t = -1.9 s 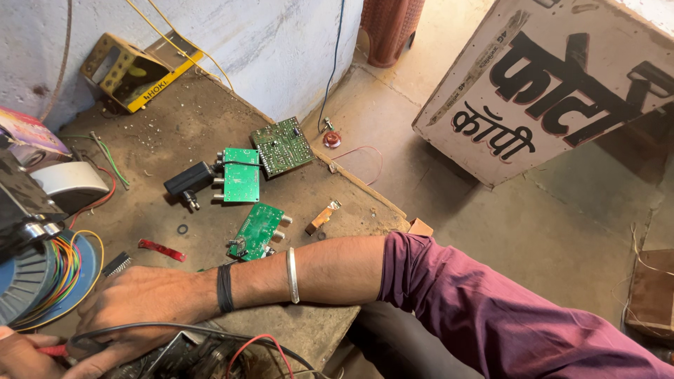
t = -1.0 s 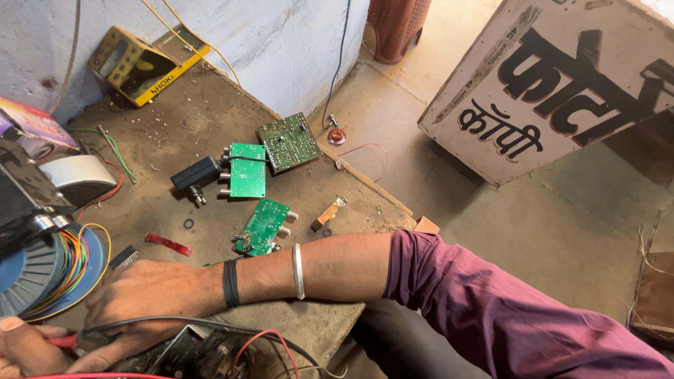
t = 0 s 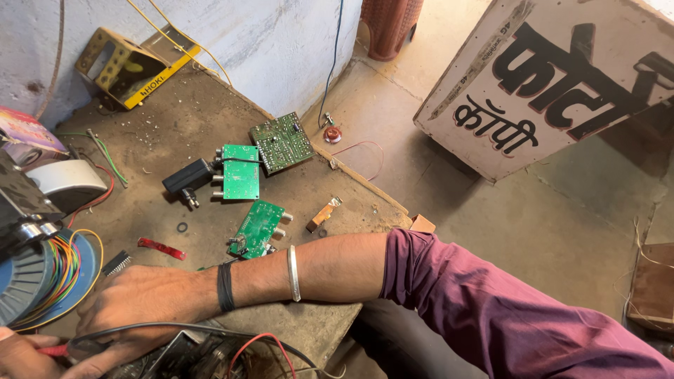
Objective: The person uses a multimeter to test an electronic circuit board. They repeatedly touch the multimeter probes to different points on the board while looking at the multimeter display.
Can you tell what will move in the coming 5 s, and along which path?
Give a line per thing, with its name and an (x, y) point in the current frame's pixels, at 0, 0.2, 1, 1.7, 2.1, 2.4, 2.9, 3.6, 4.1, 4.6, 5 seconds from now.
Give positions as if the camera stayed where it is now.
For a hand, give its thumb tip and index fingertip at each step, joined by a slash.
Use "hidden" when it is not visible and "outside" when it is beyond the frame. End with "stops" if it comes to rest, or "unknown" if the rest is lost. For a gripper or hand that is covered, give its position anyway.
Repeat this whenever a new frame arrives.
red multimeter probe: (48, 351) (46, 353) (45, 349) (21, 349) (11, 350) outside outside (1, 354) stops
left hand: (19, 307)/(66, 324) (19, 306)/(66, 324) (17, 308)/(66, 325) (5, 313)/(55, 332) outside/(53, 337) (5, 326)/(58, 347) outside/(57, 346) (1, 325)/(53, 342) stops

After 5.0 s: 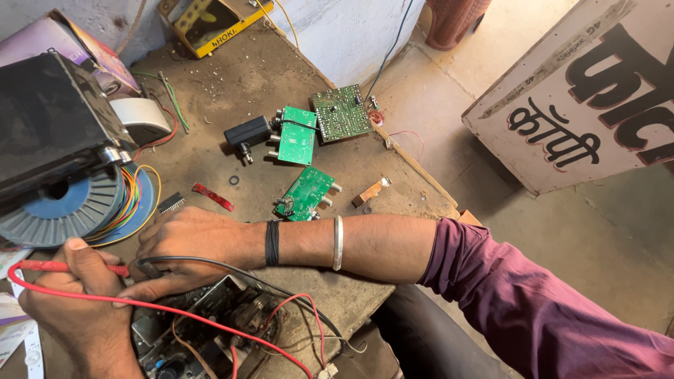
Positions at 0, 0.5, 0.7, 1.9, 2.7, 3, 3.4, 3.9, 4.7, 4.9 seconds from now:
right hand: (134, 306)/(161, 280) (134, 308)/(155, 282) stops

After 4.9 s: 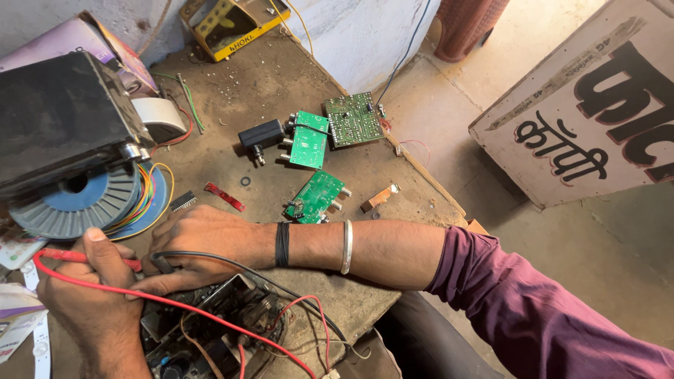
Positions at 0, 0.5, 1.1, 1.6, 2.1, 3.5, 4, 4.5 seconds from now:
red multimeter probe: (87, 258) (85, 260) (85, 261) (88, 259) (89, 261) (98, 245) (94, 255) (97, 254)
black multimeter probe: (161, 262) (159, 265) (157, 263) (159, 261) (167, 254) (176, 252) (169, 258) (169, 256)
right hand: (148, 299)/(163, 277) (145, 299)/(168, 275) (142, 297)/(168, 274) (145, 298)/(168, 275) (149, 290)/(169, 267) (141, 284)/(165, 266) (144, 292)/(162, 271) (150, 292)/(169, 273)

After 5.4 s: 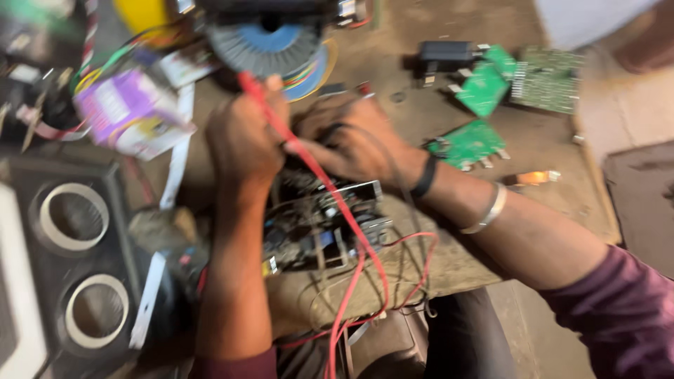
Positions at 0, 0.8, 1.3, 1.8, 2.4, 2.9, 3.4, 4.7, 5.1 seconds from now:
red multimeter probe: (260, 101) (264, 95) (253, 100) (249, 106) (249, 109) (251, 111) (251, 110) (243, 111) (266, 100)
black multimeter probe: (329, 134) (327, 135) (320, 137) (316, 140) (315, 141) (314, 143) (314, 141) (315, 143) (330, 139)
left hand: (279, 84)/(271, 122) (279, 90)/(268, 117) (271, 80)/(263, 116) (267, 90)/(263, 124) (263, 93)/(271, 127) (265, 91)/(273, 126) (267, 91)/(272, 129) (268, 88)/(271, 122) (282, 87)/(276, 118)

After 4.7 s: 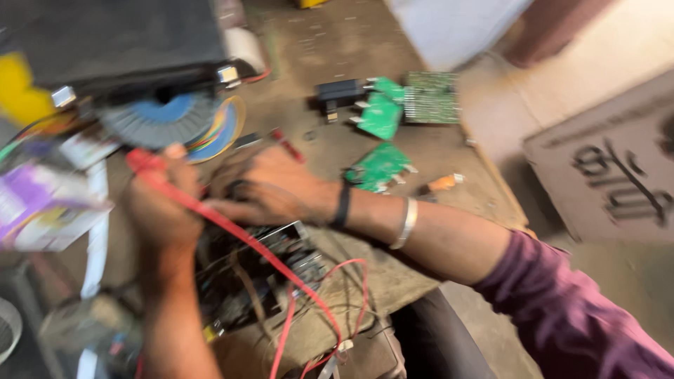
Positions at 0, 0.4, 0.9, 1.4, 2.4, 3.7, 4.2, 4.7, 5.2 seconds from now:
red multimeter probe: (158, 172) (180, 157) (176, 157) (166, 166) (173, 168) stops
black multimeter probe: (237, 191) (250, 184) (249, 186) (242, 186) (241, 191) stops
right hand: (208, 216)/(221, 201) (213, 206)/(236, 196) (215, 208)/(238, 200) (214, 208)/(222, 193) (214, 216)/(234, 203) stops

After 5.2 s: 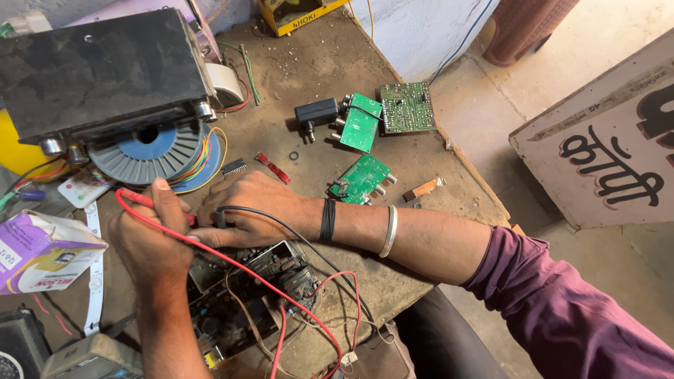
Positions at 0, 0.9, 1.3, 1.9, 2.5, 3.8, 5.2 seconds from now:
red multimeter probe: (153, 202) (152, 201) (152, 202) (155, 199) (153, 198) (151, 190) (148, 189)

